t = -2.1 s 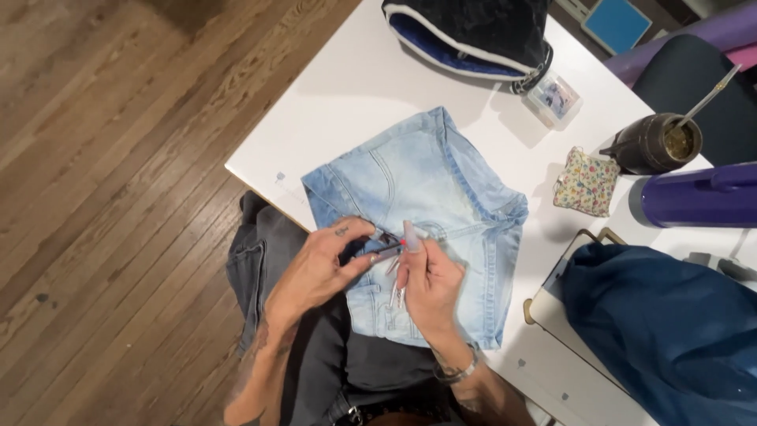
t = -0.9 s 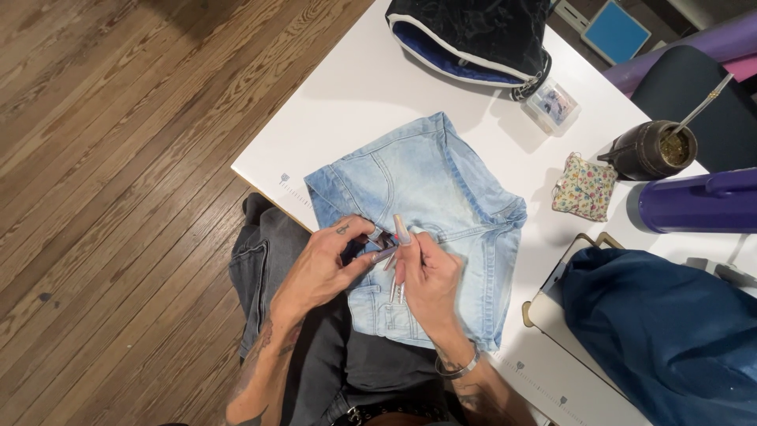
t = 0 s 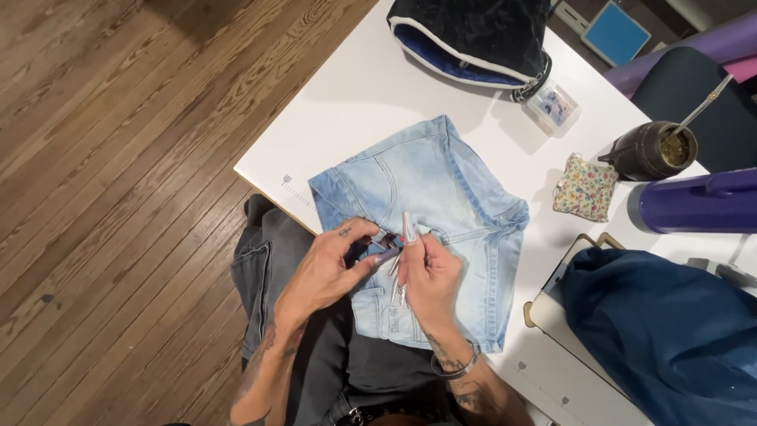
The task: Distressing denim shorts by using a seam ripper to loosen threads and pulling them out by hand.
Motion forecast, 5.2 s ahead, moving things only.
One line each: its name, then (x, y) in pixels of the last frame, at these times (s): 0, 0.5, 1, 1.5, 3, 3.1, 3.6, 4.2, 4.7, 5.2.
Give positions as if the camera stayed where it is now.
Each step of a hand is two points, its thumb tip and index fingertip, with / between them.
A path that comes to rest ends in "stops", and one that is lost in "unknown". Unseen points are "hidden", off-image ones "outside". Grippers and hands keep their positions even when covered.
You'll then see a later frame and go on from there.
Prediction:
red seam ripper: (402, 239) (390, 239) hidden hidden (409, 231) (411, 231) (410, 232) (430, 235) (503, 198) (436, 263)
left hand: (379, 261)/(380, 237) (379, 258)/(383, 240) (384, 260)/(381, 235) (369, 229)/(364, 242) (378, 208)/(382, 232) (377, 207)/(381, 232) (374, 207)/(378, 232) (383, 216)/(401, 228) (334, 235)/(310, 234) (358, 242)/(342, 255)
right hand: (411, 235)/(402, 264) (396, 228)/(386, 255) (394, 177)/(396, 181) (376, 131)/(375, 147) (418, 221)/(427, 253) (419, 219)/(429, 253) (418, 220)/(427, 252) (439, 237)/(414, 255) (517, 199)/(488, 212) (445, 262)/(426, 288)

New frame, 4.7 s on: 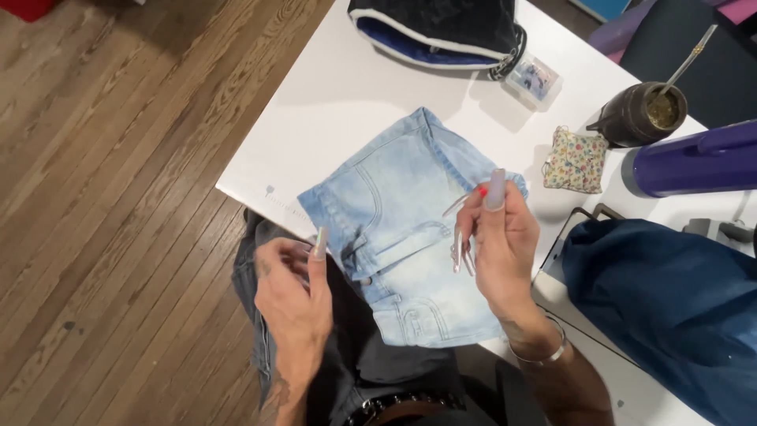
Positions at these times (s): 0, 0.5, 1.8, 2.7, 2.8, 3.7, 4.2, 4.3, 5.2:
light blue denim shorts: (414, 232) (414, 232) (417, 243) (428, 227) (432, 228) (427, 231) (450, 247) (449, 247) (450, 258)
red seam ripper: (483, 191) (425, 261) (429, 237) (423, 241) (422, 241) (440, 226) (452, 214) (449, 215) (444, 216)
left hand: (320, 246)/(298, 247) (348, 247)/(335, 261) (373, 237)/(375, 232) (373, 219)/(395, 207) (372, 213)/(403, 213) (399, 229)/(399, 208) (399, 206)/(424, 198) (401, 212)/(420, 211) (425, 214)/(414, 227)
right hand: (497, 190)/(470, 205) (434, 260)/(418, 286) (444, 238)/(434, 263) (434, 232)/(445, 267) (433, 232)/(449, 266) (444, 209)/(466, 243) (458, 201)/(466, 232) (456, 203)/(462, 230) (450, 203)/(456, 227)

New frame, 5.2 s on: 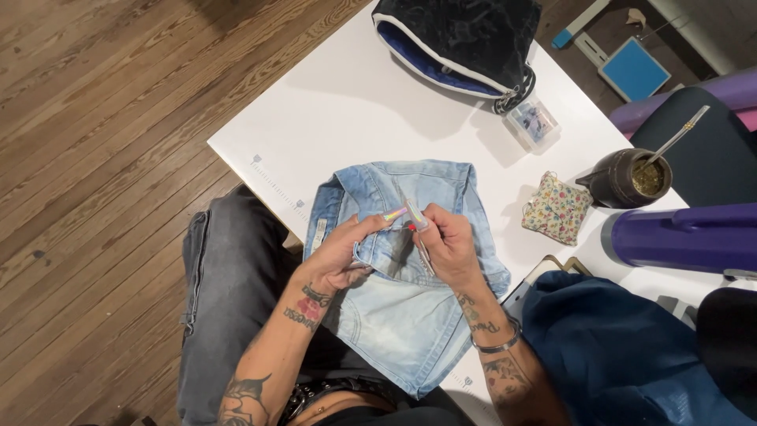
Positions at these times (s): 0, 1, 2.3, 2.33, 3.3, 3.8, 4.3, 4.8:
light blue denim shorts: (405, 267) (405, 269) (404, 264) (404, 264) (400, 263) (401, 263) (413, 249) (409, 245)
red seam ripper: (412, 227) (418, 226) (419, 202) (418, 204) (417, 202) (412, 201) (434, 170) (430, 177)
left hand: (389, 217)/(377, 228) (387, 220)/(387, 232) (257, 185)/(261, 200) (260, 187)/(263, 201) (350, 227)/(341, 231) (337, 218)/(328, 234) (342, 200)/(343, 205) (354, 218)/(355, 193)
right hand: (419, 216)/(421, 242) (427, 214)/(427, 239) (429, 197)/(418, 217) (427, 198)/(416, 218) (430, 201)/(417, 221) (424, 199)/(411, 219) (447, 170)/(433, 189) (444, 174)/(430, 195)

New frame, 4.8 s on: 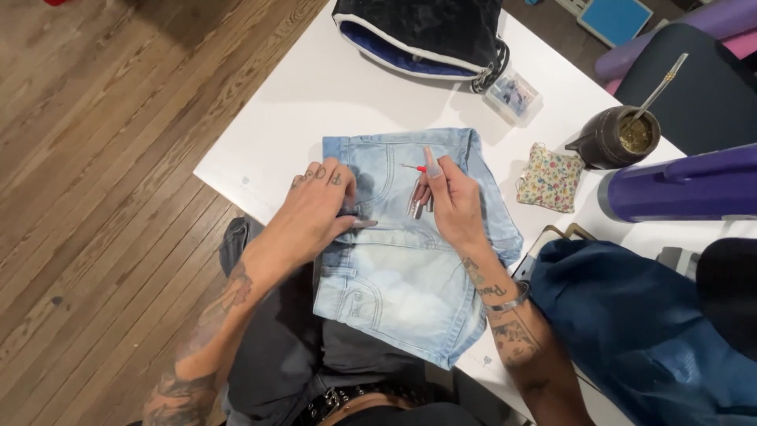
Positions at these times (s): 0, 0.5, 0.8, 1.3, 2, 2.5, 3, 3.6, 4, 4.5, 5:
light blue denim shorts: (412, 239) (414, 235) (412, 239) (420, 250) (430, 250) stops
red seam ripper: (421, 169) (421, 167) (421, 168) (448, 174) (412, 261) (402, 267) (402, 264) (397, 260) (400, 265) (396, 267) (406, 264)
left hand: (353, 222)/(349, 198) (364, 225)/(341, 214) (369, 225)/(342, 240) (364, 228)/(365, 244) (378, 261)/(372, 260) (375, 267)/(378, 261) (374, 259)/(377, 260) (374, 259)/(381, 258) (374, 259)/(379, 255) stops
right hand: (433, 165)/(424, 187) (434, 162)/(422, 184) (433, 163)/(422, 185) (462, 168)/(442, 194) (423, 263)/(422, 279) (410, 269)/(415, 286) (404, 265)/(414, 282) (392, 264)/(410, 274) (400, 270)/(414, 277) (394, 270)/(409, 280) (409, 256)/(407, 274)

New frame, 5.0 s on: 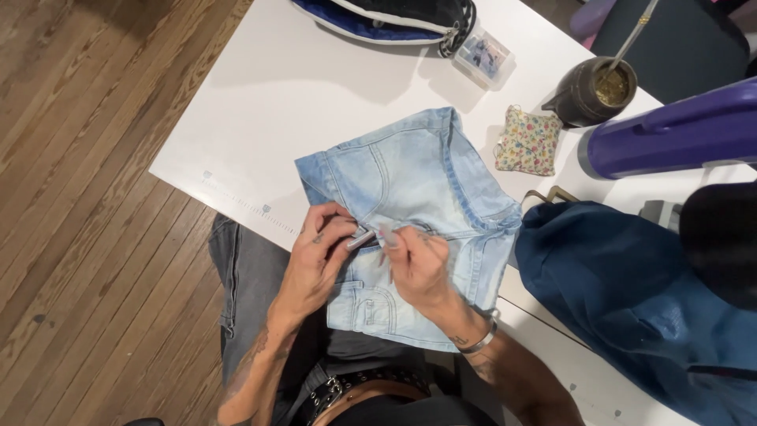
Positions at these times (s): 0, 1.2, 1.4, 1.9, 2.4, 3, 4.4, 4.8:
red seam ripper: (388, 243) (381, 232) (383, 227) (389, 234) (389, 234) (387, 235) (408, 234) (363, 337)
left hand: (352, 236)/(358, 233) (355, 239)/(361, 234) (356, 238)/(363, 233) (352, 239)/(360, 229) (355, 242)/(356, 229) (357, 240)/(358, 227) (338, 216)/(361, 228) (350, 211)/(355, 248)
right hand: (390, 234)/(391, 252) (377, 226)/(387, 248) (377, 219)/(388, 246) (391, 224)/(400, 251) (389, 229)/(397, 249) (388, 230)/(395, 249) (421, 238)/(420, 250) (363, 368)/(371, 325)

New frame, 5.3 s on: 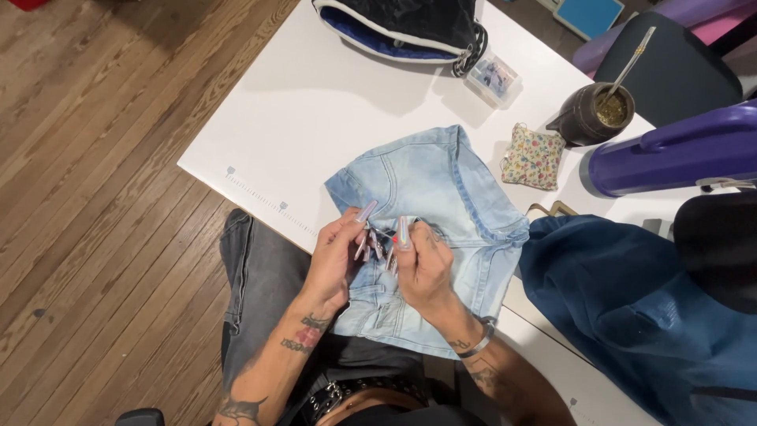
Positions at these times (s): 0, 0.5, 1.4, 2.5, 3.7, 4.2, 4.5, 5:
red seam ripper: (395, 240) (393, 237) (394, 237) (392, 236) (397, 241) (408, 230) (414, 225) (424, 215)
left hand: (364, 218)/(357, 243) (367, 221)/(367, 240) (366, 218)/(369, 245) (372, 227)/(384, 260) (365, 222)/(373, 251) (376, 229)/(385, 264) (383, 228)/(389, 259) (355, 211)/(358, 247)
right hand: (405, 238)/(404, 255) (402, 235)/(402, 254) (402, 231)/(402, 255) (399, 222)/(406, 252) (402, 235)/(408, 258) (397, 228)/(400, 258) (407, 220)/(409, 254) (441, 206)/(423, 234)

